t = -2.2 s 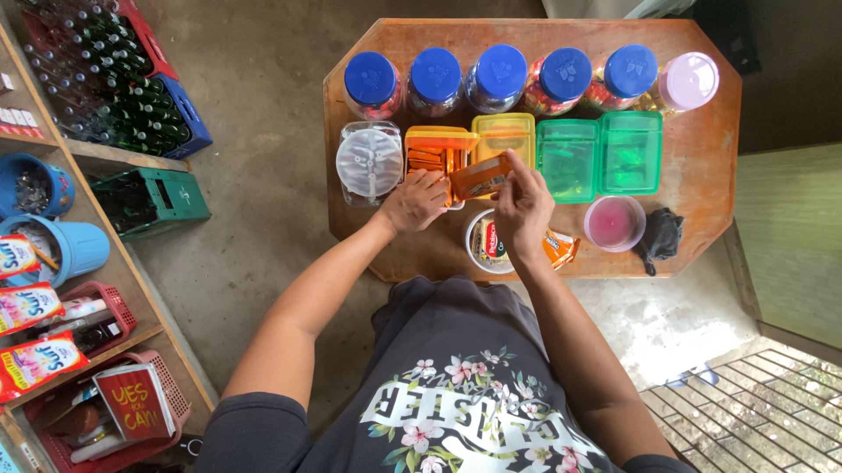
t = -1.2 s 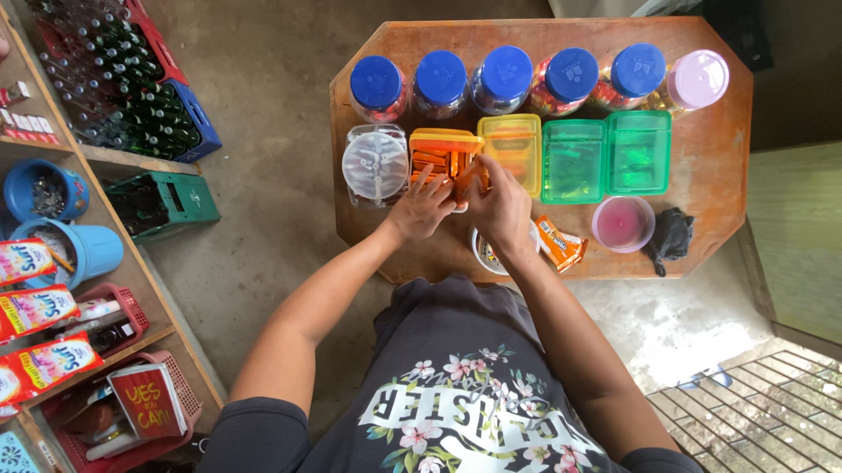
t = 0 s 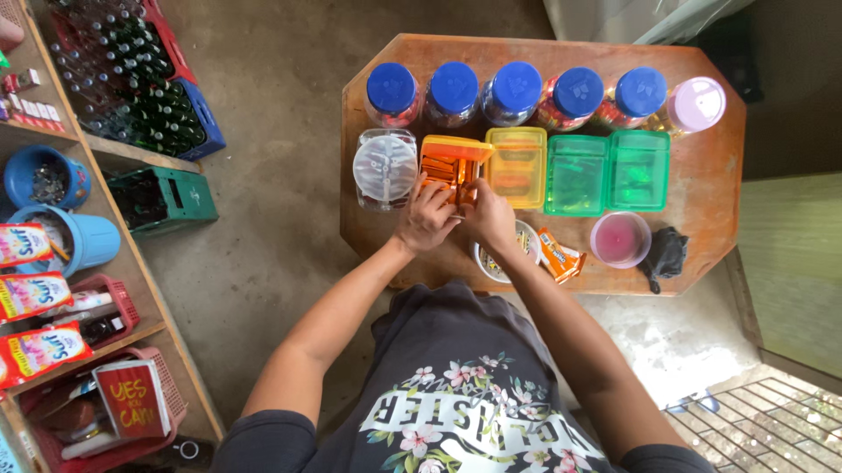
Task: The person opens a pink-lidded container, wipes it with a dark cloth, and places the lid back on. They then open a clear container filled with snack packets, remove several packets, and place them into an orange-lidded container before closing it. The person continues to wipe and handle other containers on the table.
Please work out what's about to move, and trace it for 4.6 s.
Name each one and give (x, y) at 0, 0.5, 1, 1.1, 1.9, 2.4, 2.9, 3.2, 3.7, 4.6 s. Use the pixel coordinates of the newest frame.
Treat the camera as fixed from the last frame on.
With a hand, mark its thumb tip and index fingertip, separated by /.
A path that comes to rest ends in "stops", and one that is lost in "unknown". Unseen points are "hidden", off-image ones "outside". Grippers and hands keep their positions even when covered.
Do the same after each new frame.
orange snack packet: (562, 255) (562, 255) (562, 255) (562, 255) (562, 255) (577, 250) (483, 226) (454, 198) (441, 181) (445, 179)
left hand: (456, 220)/(452, 207) (458, 219)/(453, 209) (452, 214)/(450, 214) (453, 215)/(450, 214) (457, 218)/(454, 214) (465, 226)/(464, 219) (432, 205)/(431, 196) (449, 231)/(444, 207) (437, 211)/(438, 202) (460, 223)/(458, 200)
right hand: (468, 202)/(473, 184) (468, 206)/(470, 186) (475, 205)/(469, 191) (474, 207)/(469, 194) (571, 247)/(579, 234) (577, 267)/(582, 249) (499, 235)/(498, 224) (460, 200)/(467, 195) (453, 207)/(453, 185) (563, 237)/(574, 228)

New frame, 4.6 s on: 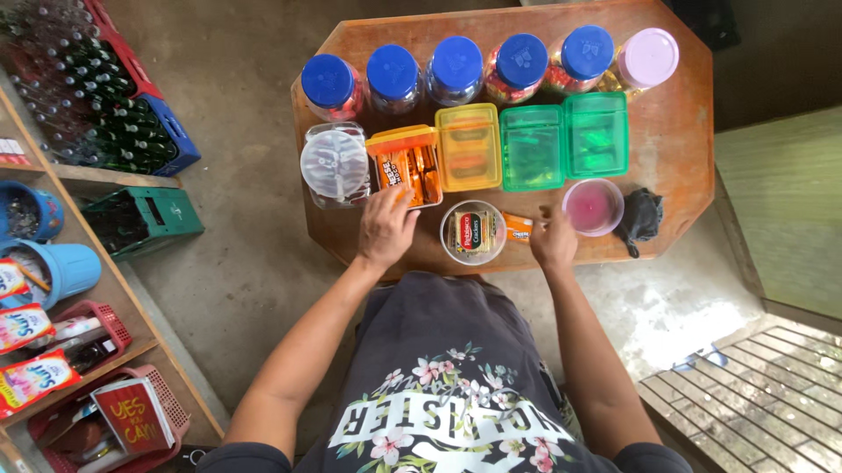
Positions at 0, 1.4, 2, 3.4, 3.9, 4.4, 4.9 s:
orange snack packet: (522, 229) (442, 178) (422, 174) (421, 164) (424, 169) (427, 168) hidden
left hand: (417, 213)/(412, 190) (433, 214)/(431, 194) (429, 223)/(416, 185) (425, 202)/(425, 175) (420, 201)/(426, 181) (422, 180)/(405, 137) (404, 214)/(419, 196)
right hand: (532, 215)/(542, 205) (458, 181)/(461, 177) (437, 170)/(441, 162) (436, 193)/(432, 172) (440, 188)/(439, 188) (444, 207)/(441, 200) (459, 210)/(460, 201)

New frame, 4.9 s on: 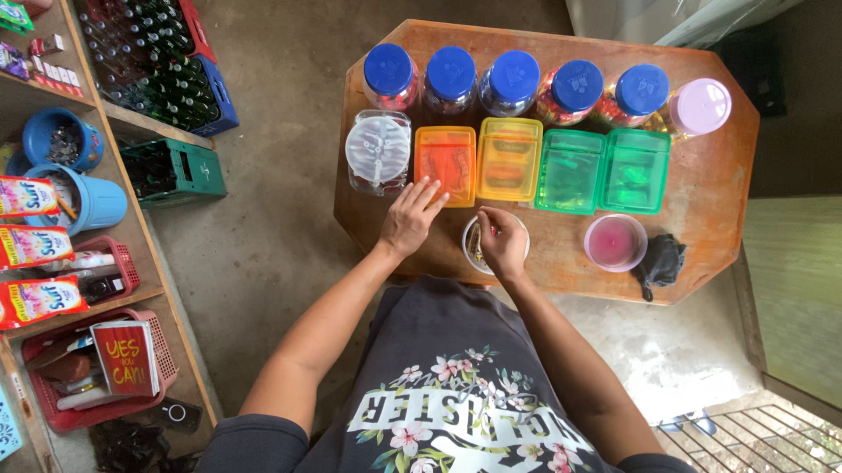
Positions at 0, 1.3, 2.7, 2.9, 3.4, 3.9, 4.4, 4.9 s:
gold and red cracker packets: (483, 246) (483, 246) (519, 244) (582, 222) (565, 258) (562, 263) (559, 270) (559, 270)
gold and red cracker packets: hidden hidden hidden (509, 243) (509, 243) (509, 243) (531, 246) (557, 250)
left hand: (428, 208)/(445, 193) (419, 205)/(429, 190) (498, 278)/(480, 229) (502, 254)/(484, 228) (519, 249)/(490, 222) (516, 255)/(490, 234) (493, 282)/(498, 215) (497, 285)/(490, 214)
right hand: (481, 213)/(484, 205) (450, 205)/(447, 178) (511, 246)/(517, 232) (575, 231)/(588, 228) (558, 264)/(570, 259) (552, 251)/(573, 231) (486, 256)/(479, 229) (477, 257)/(478, 216)

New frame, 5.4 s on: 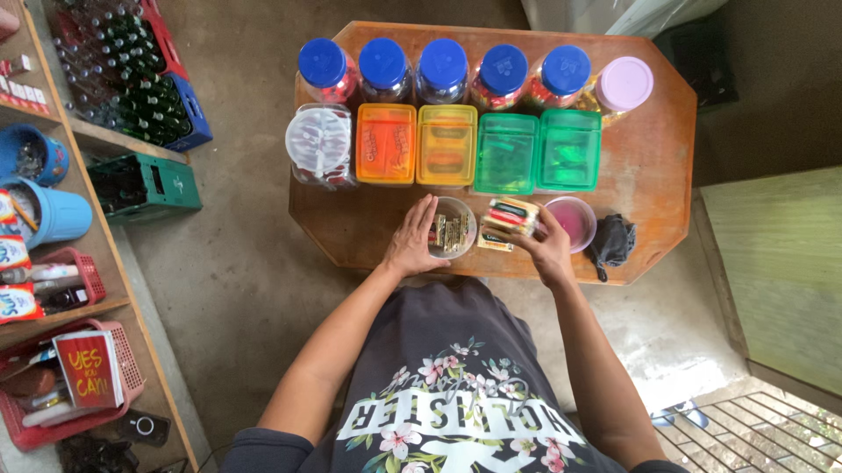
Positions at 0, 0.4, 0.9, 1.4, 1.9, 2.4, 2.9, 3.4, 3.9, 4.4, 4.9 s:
clear round plastic tub: (446, 227) (447, 227) (443, 235) (434, 240) (434, 245) (431, 236) (419, 232) (419, 234) (430, 236) (406, 229) (397, 232)
gold and red cracker packets: (510, 217) (506, 223) (498, 231) stops
gold and red cracker packets: (447, 231) (447, 231) (447, 231) (449, 232) (452, 232) (454, 233) (503, 227) (504, 225) (509, 221) stops
gold and red cracker packets: hidden hidden hidden hidden hidden hidden (419, 231) (419, 231) (442, 228) (466, 225) (452, 232)
left hand: (448, 265)/(433, 196) (448, 265)/(435, 196) (443, 267)/(441, 210) (424, 262)/(425, 214) (426, 269)/(434, 217) (427, 265)/(424, 212) (420, 265)/(392, 208) (421, 267)/(394, 209) (428, 269)/(410, 215) (422, 261)/(376, 211) (415, 257)/(363, 215)
right hand: (510, 235)/(521, 203) (503, 235)/(531, 206) (472, 229)/(479, 210) (423, 253)/(416, 226) (431, 254)/(418, 229) (454, 251)/(452, 213) (507, 244)/(517, 205) (500, 234)/(518, 202) (412, 233)/(426, 214) (467, 228)/(478, 212) (456, 238)/(465, 214)

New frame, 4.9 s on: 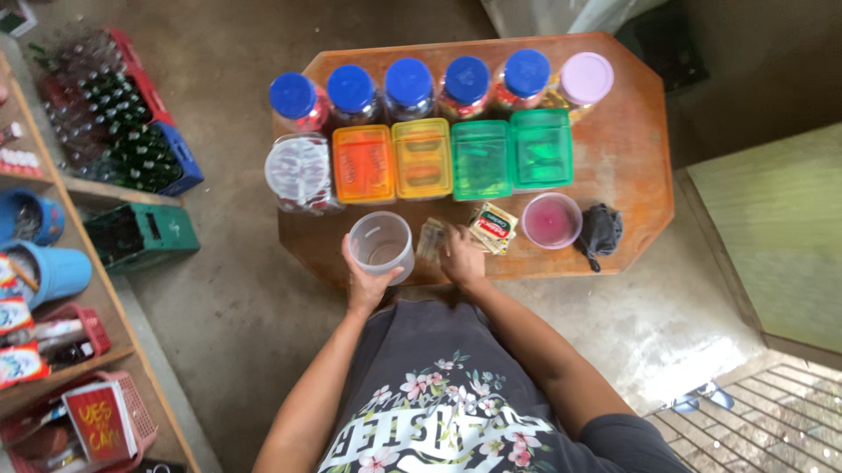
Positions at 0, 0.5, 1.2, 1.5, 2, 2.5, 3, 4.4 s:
dark cloth: (599, 231) (599, 231) (596, 223) (625, 236) (668, 240) (670, 245) (697, 207) (612, 231)
left hand: (401, 269)/(346, 233) (406, 259)/(348, 223) (489, 245)/(473, 214) (604, 232)/(607, 187) (672, 228)/(674, 225) (672, 214)/(680, 211) (680, 217)/(673, 209) (599, 259)/(593, 251)
right hand: (442, 245)/(447, 221) (520, 245)/(518, 240) (609, 231)/(611, 227) (665, 240)/(666, 232) (662, 261)/(670, 246) (701, 254)/(698, 247) (733, 239)/(727, 221) (631, 229)/(646, 223)

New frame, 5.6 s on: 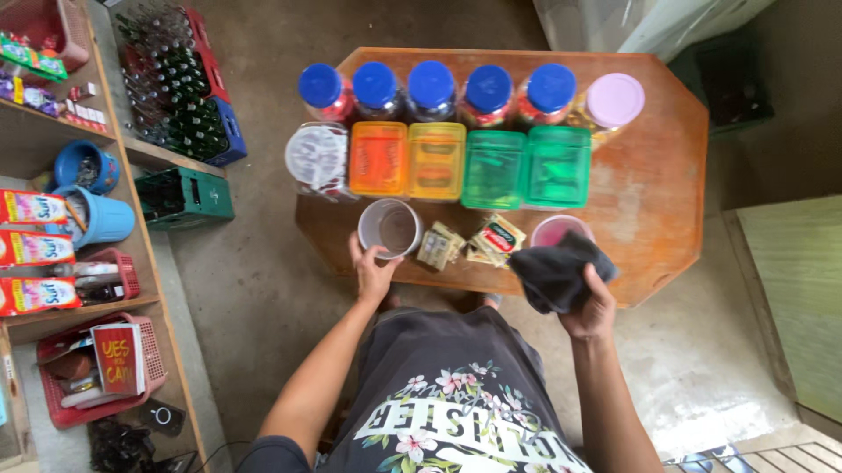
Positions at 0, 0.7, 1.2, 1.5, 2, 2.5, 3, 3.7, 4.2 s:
clear round plastic tub: (389, 230) (372, 229) (381, 235) (382, 234) (383, 227) (386, 225) (381, 245) (384, 231) (390, 238)
dark cloth: (559, 272) (415, 248) (454, 241) (408, 221) (427, 234) (407, 256) (468, 244) (469, 233) (465, 249)
left hand: (403, 256)/(385, 248) (358, 239)/(355, 178) (385, 253)/(351, 181) (396, 244)/(366, 188) (390, 236)/(361, 183) (397, 233)/(357, 184) (392, 262)/(348, 191) (392, 249)/(357, 172) (393, 259)/(361, 181)
right hand: (589, 267)/(572, 245) (389, 280)/(399, 258) (437, 224)/(450, 196) (406, 233)/(430, 185) (404, 247)/(437, 203) (373, 289)/(388, 236) (460, 215)/(450, 210) (459, 211)/(453, 194) (469, 195)/(449, 196)

